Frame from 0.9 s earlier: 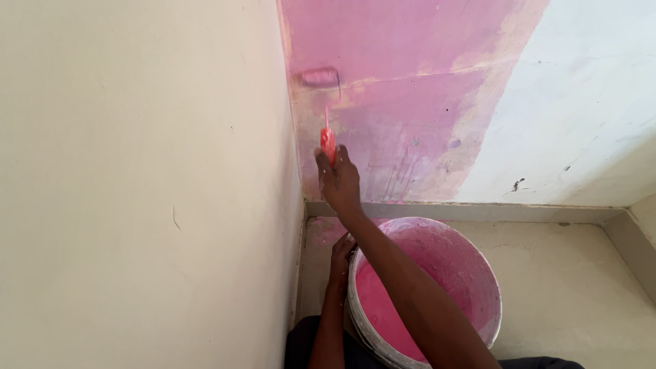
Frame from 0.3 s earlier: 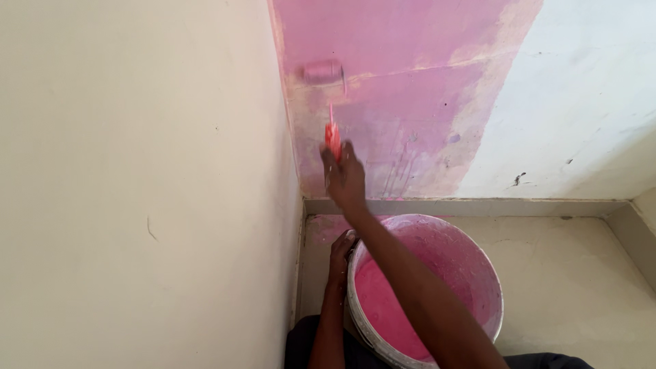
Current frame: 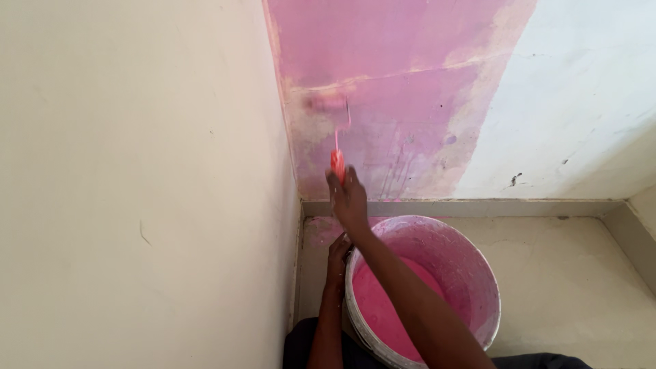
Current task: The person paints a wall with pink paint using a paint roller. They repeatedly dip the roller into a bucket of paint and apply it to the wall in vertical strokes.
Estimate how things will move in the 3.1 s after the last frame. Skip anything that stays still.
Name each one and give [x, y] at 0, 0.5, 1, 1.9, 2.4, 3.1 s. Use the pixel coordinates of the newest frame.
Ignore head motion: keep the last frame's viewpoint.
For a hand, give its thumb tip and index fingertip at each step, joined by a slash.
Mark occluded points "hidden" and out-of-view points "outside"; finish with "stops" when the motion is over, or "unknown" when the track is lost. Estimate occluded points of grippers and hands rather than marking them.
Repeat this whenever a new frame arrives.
small paint roller with orange-red handle: [337, 139] [328, 96] [332, 158] [335, 153] [327, 67] [344, 67]
right hand: [329, 169]/[337, 182] [323, 135]/[335, 136] [322, 184]/[326, 187] [329, 184]/[336, 187] [319, 114]/[325, 119] [337, 114]/[344, 126]

